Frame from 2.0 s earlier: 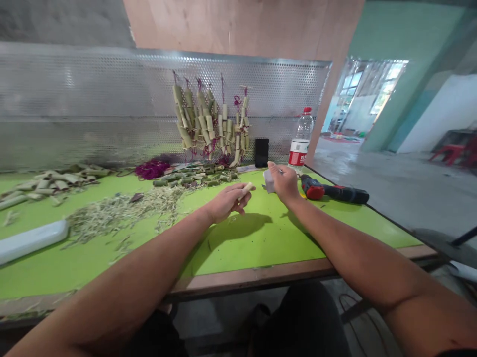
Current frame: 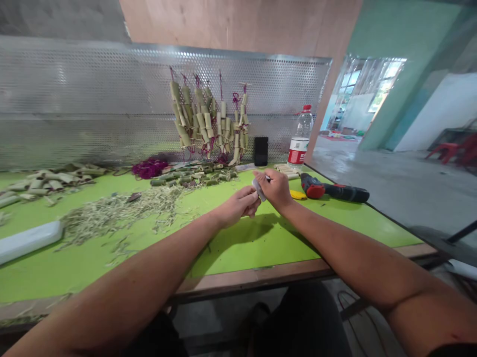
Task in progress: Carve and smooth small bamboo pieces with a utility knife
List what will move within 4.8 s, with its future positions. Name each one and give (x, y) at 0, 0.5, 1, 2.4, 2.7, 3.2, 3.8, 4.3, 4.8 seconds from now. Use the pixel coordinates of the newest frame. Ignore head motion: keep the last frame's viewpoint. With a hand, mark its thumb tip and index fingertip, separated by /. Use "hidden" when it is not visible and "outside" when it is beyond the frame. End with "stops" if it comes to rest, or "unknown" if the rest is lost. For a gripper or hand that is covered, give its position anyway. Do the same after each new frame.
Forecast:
short pale bamboo piece: (252, 195) (251, 188) (258, 188) (255, 190) (251, 192) (250, 189) (253, 194) (252, 191) (259, 195)
folded grey sandpaper: (259, 188) (267, 181) (272, 178) (261, 181) (258, 185) (265, 181) (257, 187) (270, 180) (262, 185)
right hand: (255, 172)/(267, 186) (269, 162)/(278, 178) (271, 163)/(280, 177) (261, 168)/(273, 180) (259, 168)/(270, 182) (266, 164)/(275, 179) (254, 173)/(264, 184) (273, 159)/(277, 178) (258, 172)/(272, 183)

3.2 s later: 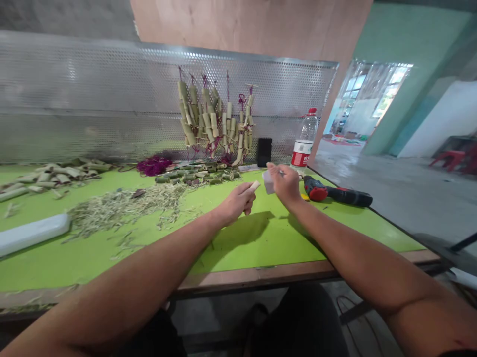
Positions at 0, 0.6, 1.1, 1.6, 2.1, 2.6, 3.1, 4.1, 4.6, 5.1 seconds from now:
short pale bamboo piece: (253, 188) (256, 194) (255, 191) (262, 195) (250, 196) (255, 190) (259, 190) (255, 195) (254, 199) (255, 193)
folded grey sandpaper: (268, 181) (260, 187) (273, 180) (265, 185) (260, 191) (271, 181) (272, 182) (261, 190) (260, 194) (265, 188)
left hand: (261, 188)/(257, 195) (262, 193)/(259, 199) (258, 197)/(258, 194) (265, 195)/(265, 198) (259, 199)/(258, 200) (259, 190)/(258, 196) (260, 194)/(259, 193) (262, 199)/(259, 203) (259, 200)/(256, 204) (261, 192)/(257, 197)
right hand: (269, 165)/(278, 180) (257, 173)/(267, 184) (276, 159)/(280, 178) (261, 172)/(274, 184) (258, 172)/(269, 187) (273, 162)/(277, 178) (269, 167)/(280, 180) (257, 175)/(269, 185) (255, 176)/(269, 188) (265, 169)/(274, 183)

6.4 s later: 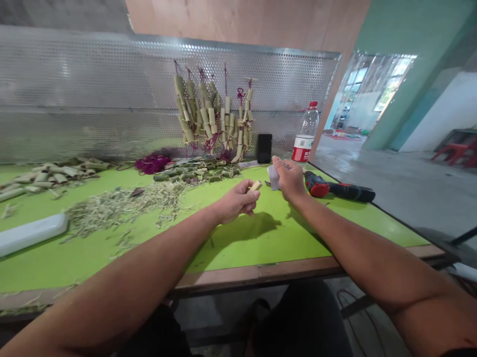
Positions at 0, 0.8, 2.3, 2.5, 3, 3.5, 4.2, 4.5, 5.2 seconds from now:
short pale bamboo piece: (254, 187) (260, 190) (258, 195) (271, 194) (255, 195) (256, 186) (256, 186) (253, 189) (251, 188)
folded grey sandpaper: (273, 178) (272, 177) (264, 185) (265, 182) (261, 188) (267, 181) (273, 176) (260, 186) (273, 175)
left hand: (263, 193)/(258, 193) (263, 190)/(264, 197) (265, 195)/(260, 197) (271, 196)/(267, 201) (263, 193)/(259, 199) (259, 185)/(260, 188) (258, 182)/(255, 188) (258, 181)/(252, 190) (255, 181)/(257, 190)
right hand: (275, 157)/(281, 174) (274, 157)/(280, 175) (263, 166)/(271, 181) (264, 166)/(277, 180) (256, 172)/(270, 185) (269, 160)/(276, 177) (277, 155)/(282, 174) (256, 171)/(269, 182) (277, 156)/(280, 173)

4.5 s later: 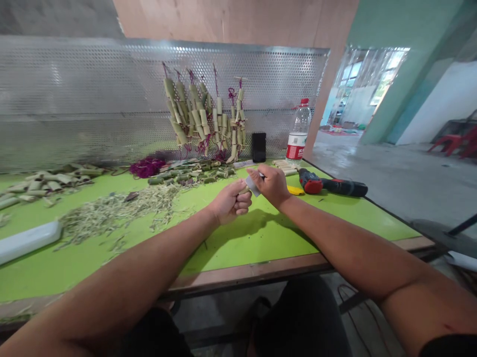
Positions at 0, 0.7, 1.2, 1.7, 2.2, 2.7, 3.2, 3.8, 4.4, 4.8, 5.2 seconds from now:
short pale bamboo piece: (245, 188) (243, 188) (242, 187) (227, 180) (228, 183) (227, 180) (232, 183) (233, 181) (242, 190) (241, 191) (243, 188)
folded grey sandpaper: (253, 185) (264, 175) (256, 183) (242, 180) (247, 184) (240, 177) (245, 181) (250, 180) (249, 178) (244, 181) (247, 176)
left hand: (250, 181)/(244, 190) (246, 181)/(249, 190) (255, 191)/(251, 190) (240, 182)/(235, 181) (237, 187)/(245, 181) (241, 179)/(238, 182) (244, 185)/(238, 189) (242, 188)/(242, 181) (250, 200)/(254, 179) (248, 194)/(252, 186) (249, 197)/(254, 189)
right hand: (248, 170)/(261, 181) (268, 155)/(272, 172) (254, 165)/(261, 181) (245, 181)/(245, 181) (253, 185)/(249, 182) (253, 178)/(245, 170) (248, 177)/(248, 181) (249, 179)/(247, 178) (247, 178)/(250, 180) (244, 181)/(248, 185) (245, 179)/(250, 185)

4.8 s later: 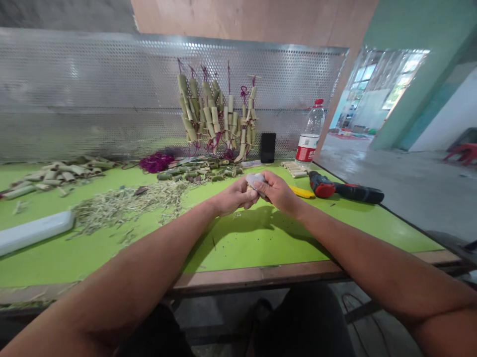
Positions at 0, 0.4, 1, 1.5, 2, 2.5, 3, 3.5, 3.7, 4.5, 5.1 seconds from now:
folded grey sandpaper: (255, 180) (259, 175) (258, 175) (260, 173) (258, 178) (256, 180) (255, 183) (253, 184) (254, 181) (255, 181) (249, 193)
left hand: (260, 194)/(262, 186) (261, 197)/(265, 189) (258, 192)/(263, 185) (259, 192)/(263, 185) (263, 201)/(260, 200) (265, 205)/(263, 195) (266, 207)/(263, 197) (265, 205)/(259, 197) (264, 203)/(258, 194) (266, 203)/(261, 194) (265, 207)/(261, 191)

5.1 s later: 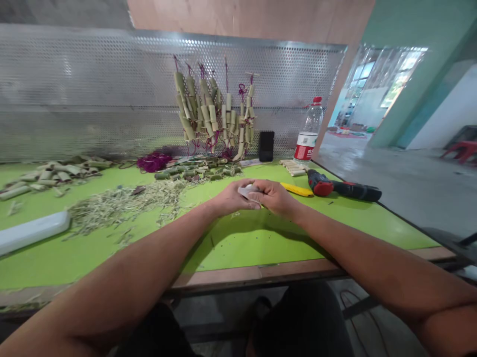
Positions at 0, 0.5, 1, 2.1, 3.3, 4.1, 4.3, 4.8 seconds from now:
short pale bamboo piece: (252, 196) (252, 200) (252, 191) (257, 187) (254, 189) (254, 189) (252, 200) (253, 199)
folded grey sandpaper: (247, 191) (251, 187) (254, 178) (264, 169) (257, 174) (257, 173) (248, 188) (247, 198)
left hand: (264, 205)/(259, 190) (263, 206)/(259, 189) (263, 204)/(261, 187) (265, 204)/(268, 180) (263, 199)/(262, 189) (263, 203)/(261, 192) (262, 206)/(259, 193) (260, 213)/(259, 198)
right hand: (251, 187)/(257, 192) (252, 185)/(261, 191) (252, 184)/(261, 190) (262, 171)/(268, 180) (256, 180)/(264, 188) (255, 180)/(264, 189) (250, 188)/(260, 193) (250, 198)/(258, 203)

